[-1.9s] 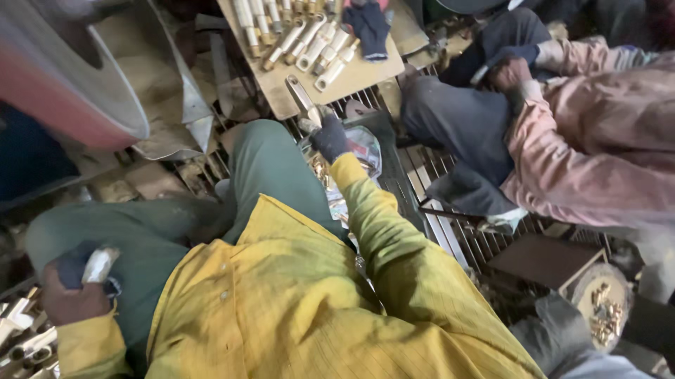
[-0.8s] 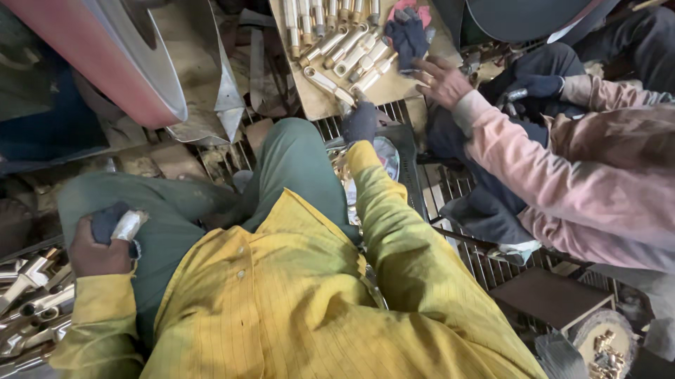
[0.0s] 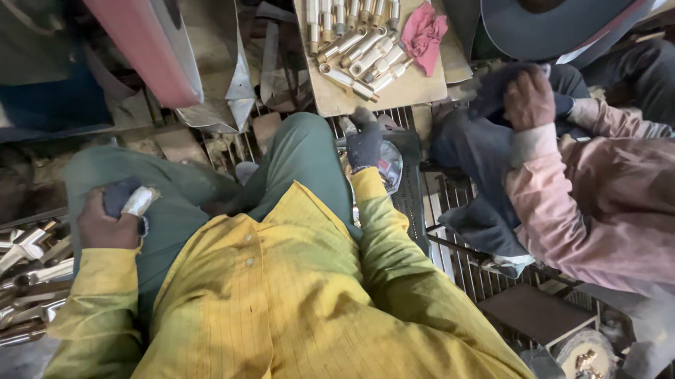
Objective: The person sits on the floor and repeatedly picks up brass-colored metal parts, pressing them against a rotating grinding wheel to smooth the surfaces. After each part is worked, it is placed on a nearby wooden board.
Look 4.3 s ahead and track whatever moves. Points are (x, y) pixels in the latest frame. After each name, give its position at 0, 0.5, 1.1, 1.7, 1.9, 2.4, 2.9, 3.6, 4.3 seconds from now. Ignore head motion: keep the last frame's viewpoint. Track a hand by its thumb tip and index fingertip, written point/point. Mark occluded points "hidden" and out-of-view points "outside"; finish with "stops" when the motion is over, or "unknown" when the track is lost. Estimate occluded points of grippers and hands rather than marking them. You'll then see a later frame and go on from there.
brass faucet spout: hidden hidden (22, 365) (22, 365) (22, 365) (22, 365) (11, 368) outside outside
left hand: (139, 196)/(121, 190) (153, 209)/(135, 176) (107, 285)/(68, 276) (114, 314)/(94, 325) (104, 316)/(83, 323) (129, 290)/(122, 315) (123, 298)/(120, 313) (87, 356)/(90, 330) (213, 247)/(188, 208)
right hand: (343, 120)/(357, 109) (240, 192)/(240, 176) (241, 193)/(240, 181) (242, 197)/(242, 185) (243, 196)/(241, 186) (241, 195)/(241, 184) (236, 193)/(236, 182) (210, 204)/(204, 187) (216, 235)/(192, 189)

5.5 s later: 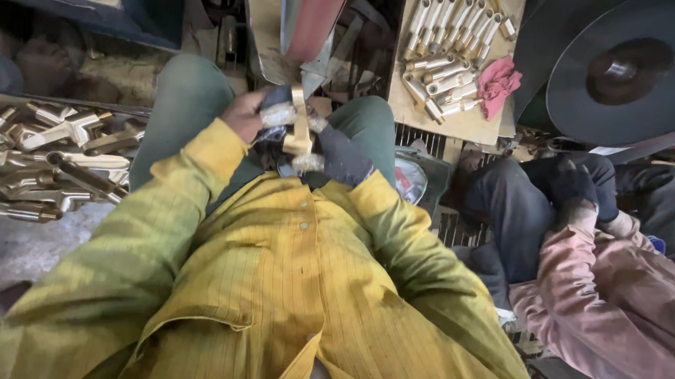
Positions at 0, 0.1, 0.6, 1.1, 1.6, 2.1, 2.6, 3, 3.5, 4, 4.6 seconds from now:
brass faucet spout: (299, 123) (299, 109) (286, 99) (281, 103) (277, 96) (282, 89) (292, 118) (294, 129) (286, 87) (280, 61) (276, 73)
left hand: (288, 114)/(293, 95) (288, 103)/(293, 90) (278, 91)/(282, 87) (269, 91)/(278, 90) (268, 98)/(279, 98) (260, 81)/(273, 82) (286, 112)/(294, 94) (281, 125)/(294, 104) (276, 80)/(289, 84) (263, 79)/(278, 80) (267, 70)/(283, 73)
right hand: (295, 163)/(296, 122) (294, 150)/(296, 113) (273, 137)/(276, 106) (280, 134)/(277, 118) (283, 108)/(273, 113) (289, 81)/(274, 91) (300, 163)/(288, 126) (296, 200)/(290, 128) (296, 117)/(283, 120) (293, 83)/(281, 92) (294, 100)/(276, 102)

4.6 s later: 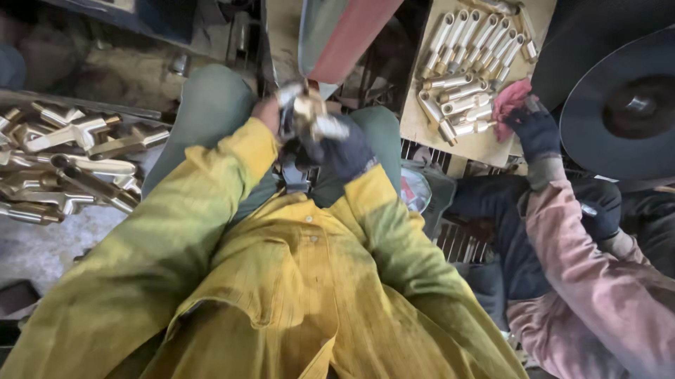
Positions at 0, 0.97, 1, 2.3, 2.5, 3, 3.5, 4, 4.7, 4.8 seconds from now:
brass faucet spout: (309, 108) (327, 189) (328, 186) (310, 102) (311, 107) (305, 101) (333, 163) (328, 150) (312, 101) (307, 103)
left hand: (290, 84)/(305, 87) (288, 181)/(291, 143) (287, 182)/(288, 146) (283, 96)/(279, 86) (283, 100)/(277, 86) (277, 93)/(272, 82) (258, 177)/(269, 164) (283, 162)/(272, 135) (285, 99)/(279, 85) (282, 100)/(275, 84)
right hand: (319, 124)/(299, 121) (360, 226)/(332, 174) (362, 221)/(337, 172) (343, 110)/(335, 102) (347, 108)/(332, 106) (339, 102)/(326, 102) (365, 178)/(361, 129) (365, 166)/(359, 126) (347, 107)/(336, 105) (342, 104)/(331, 103)

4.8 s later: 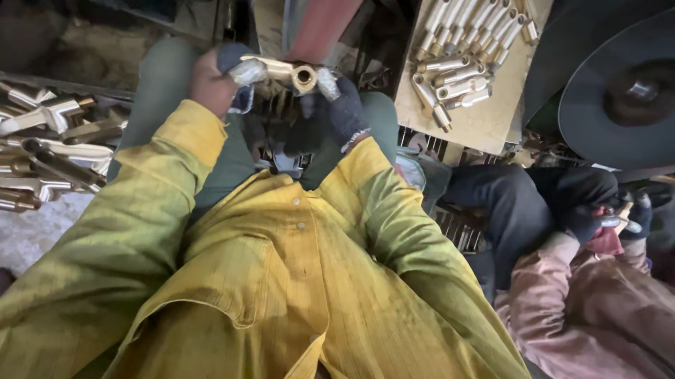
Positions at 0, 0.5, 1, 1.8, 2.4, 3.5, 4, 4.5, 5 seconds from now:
brass faucet spout: (285, 72) (299, 123) (306, 119) (296, 76) (282, 77) (293, 77) (291, 75) (300, 123) (305, 117)
left hand: (258, 67)/(250, 50) (257, 145)/(238, 99) (267, 137)/(264, 96) (252, 76)/(251, 57) (239, 75)/(244, 63) (251, 72)/(252, 66) (256, 75)/(255, 68) (247, 135)/(254, 92) (256, 128)/(262, 91)
right hand: (322, 73)/(311, 72) (335, 136)/(329, 97) (325, 150)/(340, 105) (317, 97)/(325, 69) (315, 87)/(315, 74) (319, 88)/(322, 71) (316, 86)/(318, 71) (322, 160)/(345, 115) (325, 152)/(344, 105)

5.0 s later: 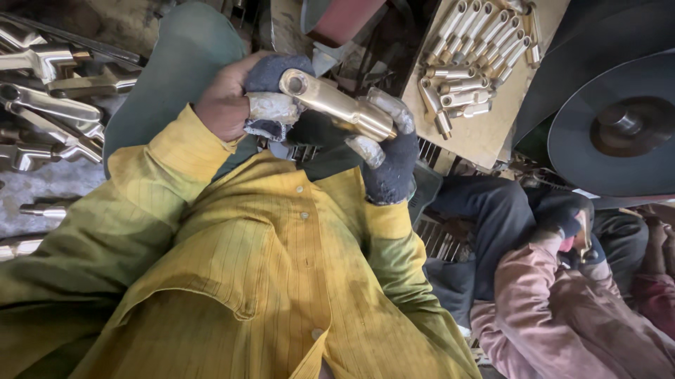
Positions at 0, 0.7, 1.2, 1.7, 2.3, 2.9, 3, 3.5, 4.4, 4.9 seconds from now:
brass faucet spout: (337, 104) (328, 64) (328, 64) (333, 68) (325, 120) (329, 121) (333, 119) (326, 63) (303, 115) (298, 126)
left hand: (286, 105)/(298, 69) (290, 55)/(293, 50) (295, 53)/(298, 50) (302, 53)/(302, 54) (272, 102)/(299, 70) (283, 115)/(303, 76) (283, 116)/(299, 75) (288, 52)/(289, 44) (285, 79)/(279, 64) (219, 129)/(199, 102)
right hand: (351, 142)/(377, 100) (345, 84)/(353, 63) (348, 82)/(355, 63) (354, 81)/(359, 63) (323, 167)/(364, 134) (334, 166)/(369, 126) (341, 169)/(375, 127) (350, 82)/(354, 65) (301, 150)/(309, 109) (288, 154)/(284, 126)

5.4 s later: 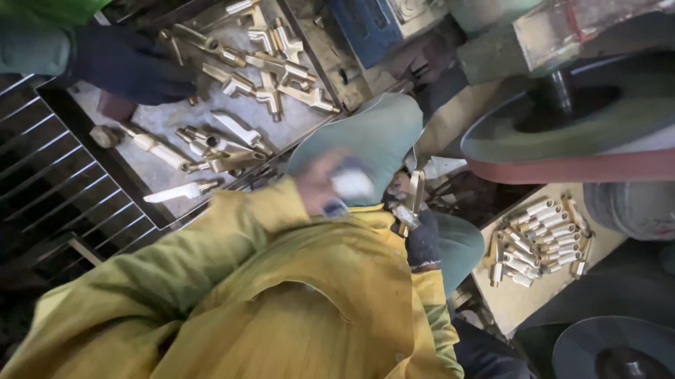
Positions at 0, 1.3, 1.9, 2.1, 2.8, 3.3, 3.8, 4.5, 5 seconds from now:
brass faucet spout: (413, 200) (413, 196) (463, 228) (521, 271) (493, 243) stops
brass faucet spout: (206, 140) (206, 140) (206, 140) (206, 140) (206, 140) (206, 140) (206, 140) (206, 140) (206, 168)
left hand: (347, 194)/(354, 168) (378, 214)/(388, 187) (385, 170)/(390, 151) (383, 170)/(384, 154) (380, 172)/(388, 152) (383, 171)/(395, 149) (338, 164)/(348, 133) (182, 136)/(174, 128) (193, 138)/(190, 128)
right hand: (403, 213)/(405, 201) (413, 211)/(410, 207) (457, 241)/(462, 226) (494, 271)/(510, 265) (487, 260)/(498, 258) (509, 264)/(534, 271) (400, 219)/(402, 207) stops

